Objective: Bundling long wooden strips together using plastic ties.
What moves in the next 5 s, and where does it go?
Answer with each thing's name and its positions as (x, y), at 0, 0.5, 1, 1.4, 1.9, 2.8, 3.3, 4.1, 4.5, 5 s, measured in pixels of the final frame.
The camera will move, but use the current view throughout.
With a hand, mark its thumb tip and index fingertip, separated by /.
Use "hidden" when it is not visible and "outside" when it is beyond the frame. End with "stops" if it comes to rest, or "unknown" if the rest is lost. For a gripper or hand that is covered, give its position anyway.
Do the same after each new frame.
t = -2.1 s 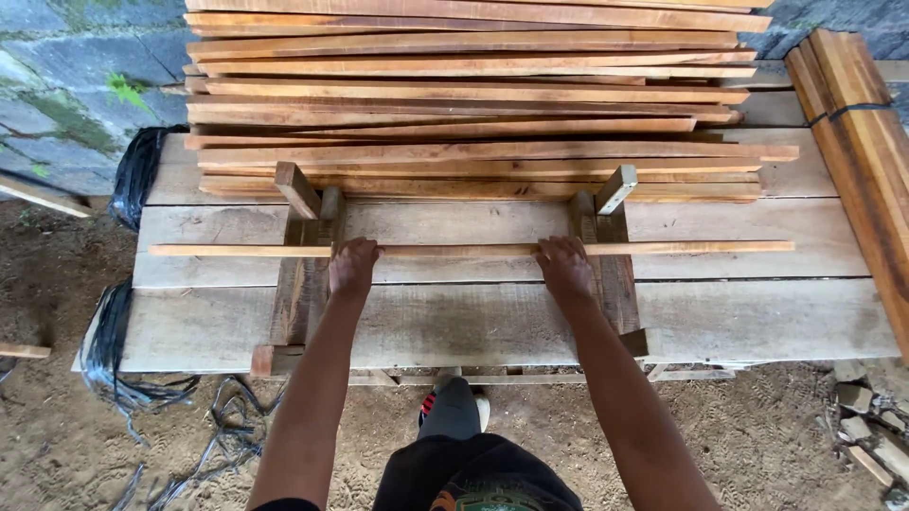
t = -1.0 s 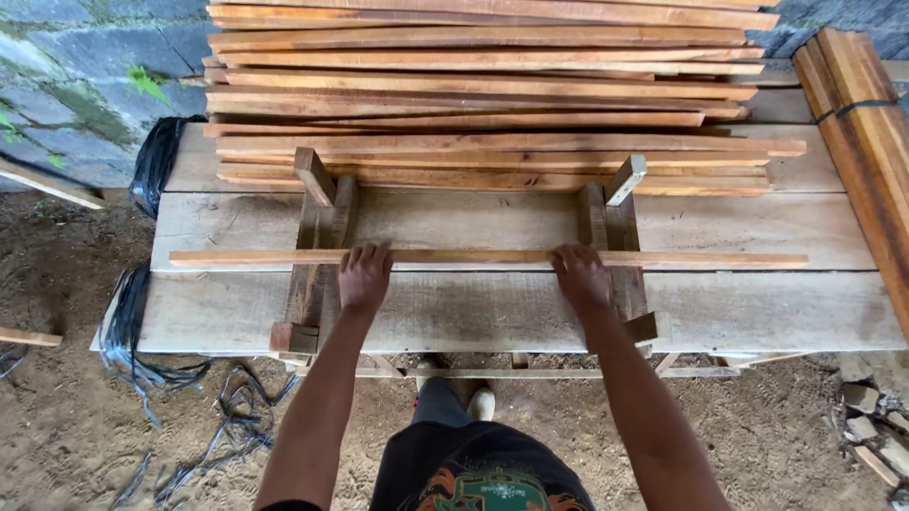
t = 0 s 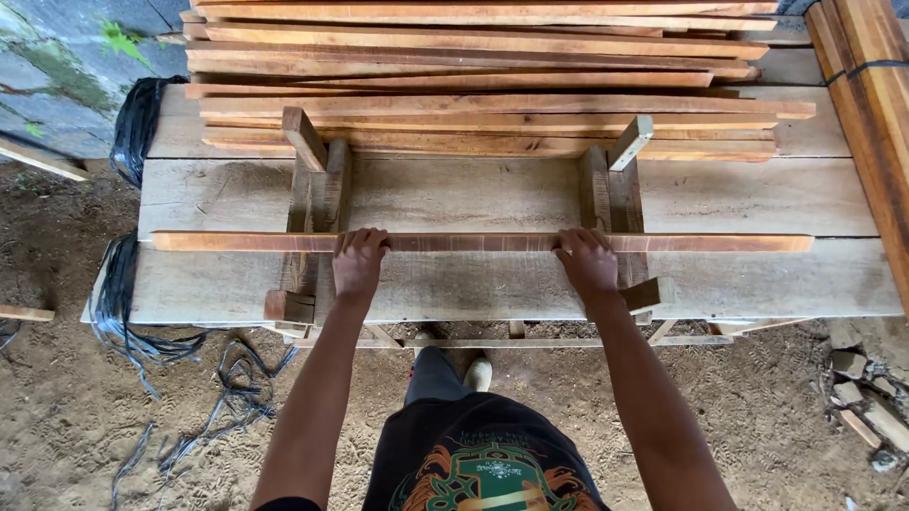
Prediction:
light orange wooden strip: (483, 243) (484, 252) (486, 269) (481, 277) (484, 278) (489, 282) (483, 281) (488, 297) stops
left hand: (385, 253)/(385, 236) (394, 257)/(387, 246) (389, 273)/(387, 247) (384, 289)/(376, 280) (386, 301)/(385, 276) (350, 296)/(364, 277) (361, 303)/(360, 278) (395, 189)/(390, 186) (392, 160)/(393, 139) (392, 159)/(396, 128)
right hand: (557, 254)/(562, 238) (550, 257)/(557, 249) (558, 277)/(562, 247) (554, 290)/(563, 271) (557, 300)/(562, 276) (590, 300)/(572, 264) (570, 300)/(586, 276) (564, 172)/(571, 163) (550, 145)/(554, 131) (548, 142)/(559, 137)

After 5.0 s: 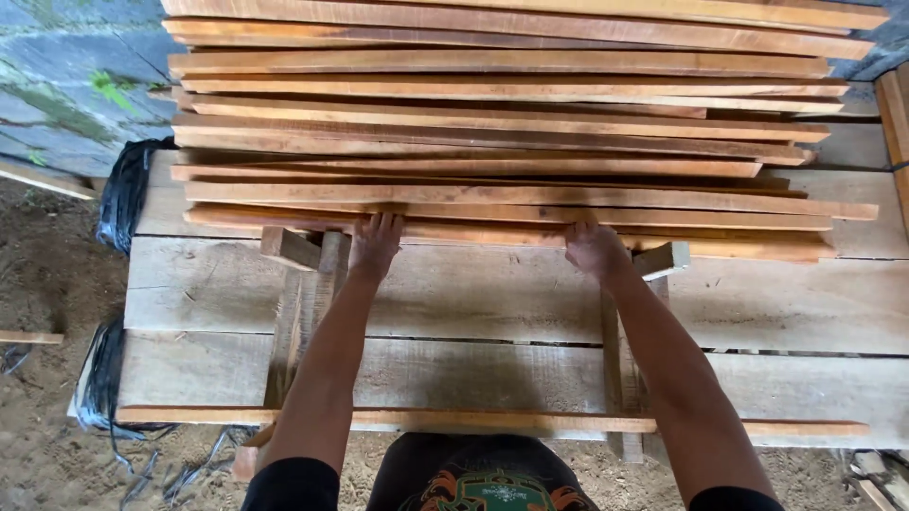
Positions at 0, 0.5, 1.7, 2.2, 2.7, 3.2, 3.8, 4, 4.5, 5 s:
wooden strip with dark brown side: (504, 233) (530, 209) (485, 298) (497, 296) (490, 310) (490, 331) (479, 341) (482, 334) (482, 363) (473, 365)
left hand: (391, 248)/(396, 221) (395, 226)/(389, 209) (394, 311)/(380, 284) (403, 301)/(384, 278) (389, 315)/(384, 297) (390, 339)/(381, 328) (378, 357)/(375, 354) (375, 362)/(373, 349) (374, 379)/(373, 361) (372, 377)/(373, 369)
right hand: (566, 245)/(579, 240) (606, 220)/(612, 204) (545, 312)/(564, 294) (548, 304)/(562, 290) (559, 320)/(564, 304) (562, 339)/(570, 326) (561, 353)/(568, 344) (562, 342)/(564, 327) (563, 371)/(569, 380) (559, 374)/(570, 370)

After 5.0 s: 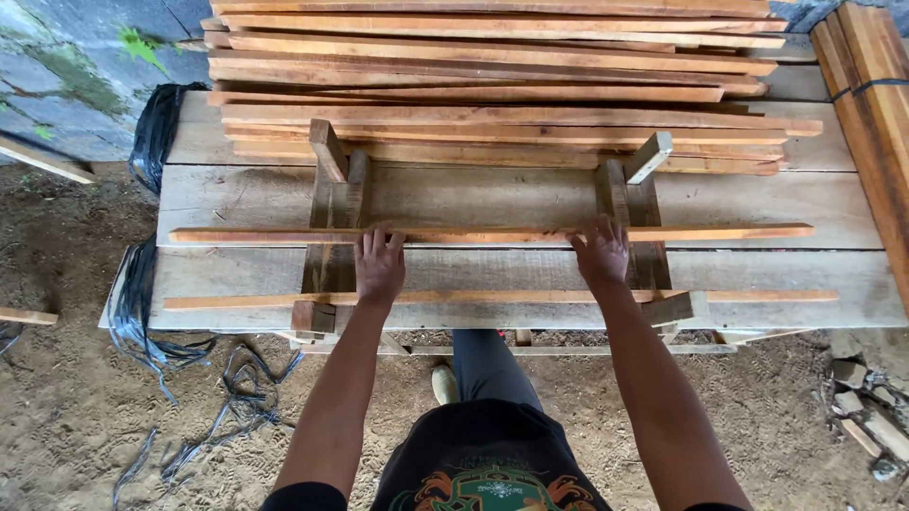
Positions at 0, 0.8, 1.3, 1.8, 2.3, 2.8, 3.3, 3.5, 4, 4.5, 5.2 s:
wooden strip with dark brown side: (493, 236) (499, 245) (501, 266) (509, 282) (500, 277) stops
curved pale wooden strip: (520, 116) (520, 116) (520, 116) (520, 116) (520, 116) (520, 116) (515, 113) (503, 64) (515, 63) stops
orange wooden strip with knot: (504, 135) (504, 135) (504, 135) (504, 135) (504, 135) (504, 135) (504, 135) (504, 135) (512, 127) (503, 122) (496, 155)
left hand: (403, 244)/(404, 236) (407, 254)/(407, 234) (410, 254)/(406, 264) (413, 259)/(404, 279) (406, 247)/(403, 263) (395, 148)/(392, 142) (395, 117)/(393, 96) (396, 41)/(385, 32) (418, 141)/(416, 104) (395, 129)/(393, 98) (411, 155)/(381, 141)
right hand: (570, 238)/(580, 233) (567, 254)/(578, 234) (568, 254)/(582, 269) (570, 250)/(588, 276) (562, 236)/(575, 247) (565, 150)/(566, 140) (576, 114)/(579, 88) (573, 70)/(585, 47) (551, 127)/(564, 100) (577, 120)/(583, 100) (571, 158)/(602, 142)

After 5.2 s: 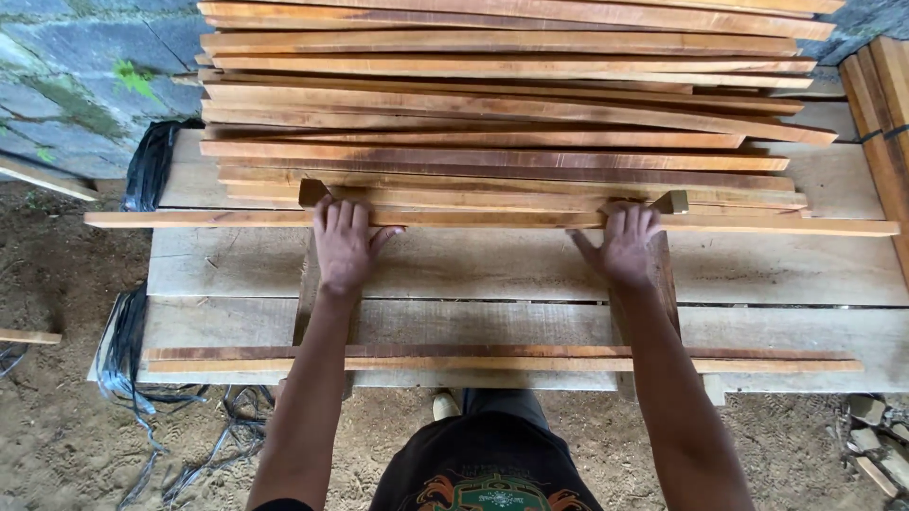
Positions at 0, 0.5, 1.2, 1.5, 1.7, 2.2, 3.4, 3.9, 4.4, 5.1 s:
orange wooden strip with knot: (493, 220) (487, 236) (490, 254) (492, 260) (495, 266) (493, 279) (486, 293) (488, 306) (488, 336) (486, 339)
left hand: (400, 230)/(367, 215) (406, 243)/(391, 224) (403, 244)/(393, 233) (403, 262)/(395, 242) (402, 267)/(398, 250) (392, 303)/(387, 274) (387, 303)/(384, 291) (400, 308)/(386, 299) (390, 304)/(384, 327) (386, 305)/(381, 332)
right hand: (572, 231)/(606, 218) (551, 246)/(563, 229) (553, 256)/(564, 243) (567, 265)/(571, 248) (561, 272)/(568, 257) (556, 291)/(572, 280) (558, 303)/(569, 289) (551, 310)/(566, 309) (558, 311)/(569, 330) (562, 308)/(570, 328)

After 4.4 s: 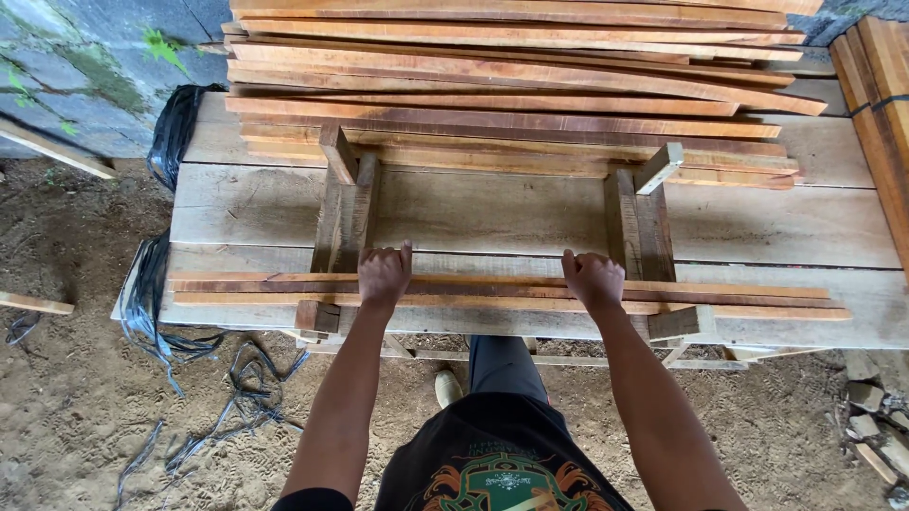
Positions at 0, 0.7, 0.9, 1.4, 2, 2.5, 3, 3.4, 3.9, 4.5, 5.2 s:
left hand: (406, 244)/(399, 268) (402, 243)/(396, 271) (404, 244)/(396, 270) (402, 244)/(395, 269) (403, 243)/(398, 268) (404, 245)/(397, 268) (402, 239)/(398, 270) (410, 214)/(404, 225) (415, 183)/(410, 167) (416, 173)/(410, 151) (415, 148)/(405, 134)
right hand: (566, 257)/(576, 277) (570, 254)/(577, 274) (569, 254)/(577, 273) (570, 251)/(577, 274) (570, 251)/(580, 274) (570, 250)/(581, 275) (579, 249)/(582, 275) (573, 222)/(580, 228) (571, 187)/(577, 174) (564, 171)/(569, 146) (585, 148)/(618, 129)

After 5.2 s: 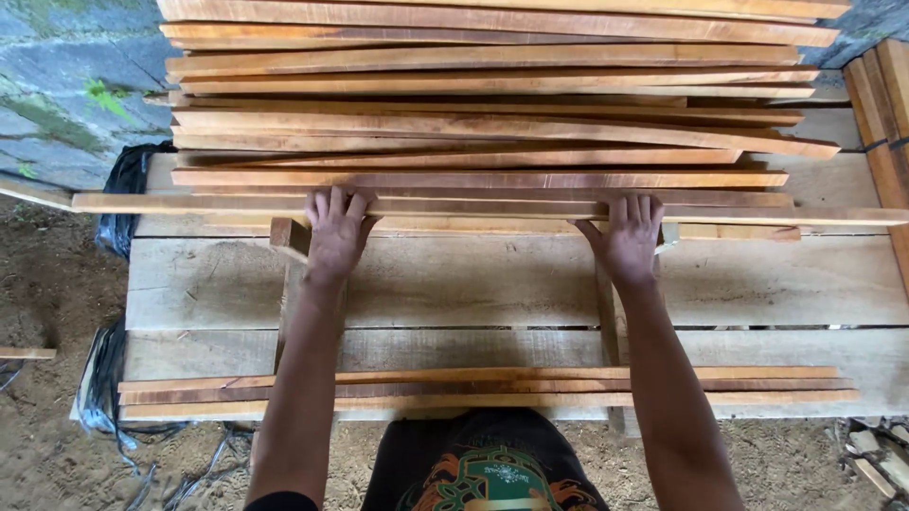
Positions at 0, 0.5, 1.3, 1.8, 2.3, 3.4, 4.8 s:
yellowish tan wooden strip: (497, 209) (458, 267) (479, 270) (476, 288) (486, 306) (479, 317) (472, 365)
left hand: (376, 219)/(364, 205) (387, 277)/(369, 259) (387, 264)/(376, 253) (382, 290)/(374, 272) (379, 322)/(376, 301) (377, 329)/(371, 314) (375, 344)/(367, 356)
right hand: (566, 221)/(603, 201) (543, 276)/(561, 261) (539, 266)/(552, 257) (544, 290)/(556, 272) (554, 307)/(567, 292) (551, 319)/(562, 304) (541, 338)/(559, 347)

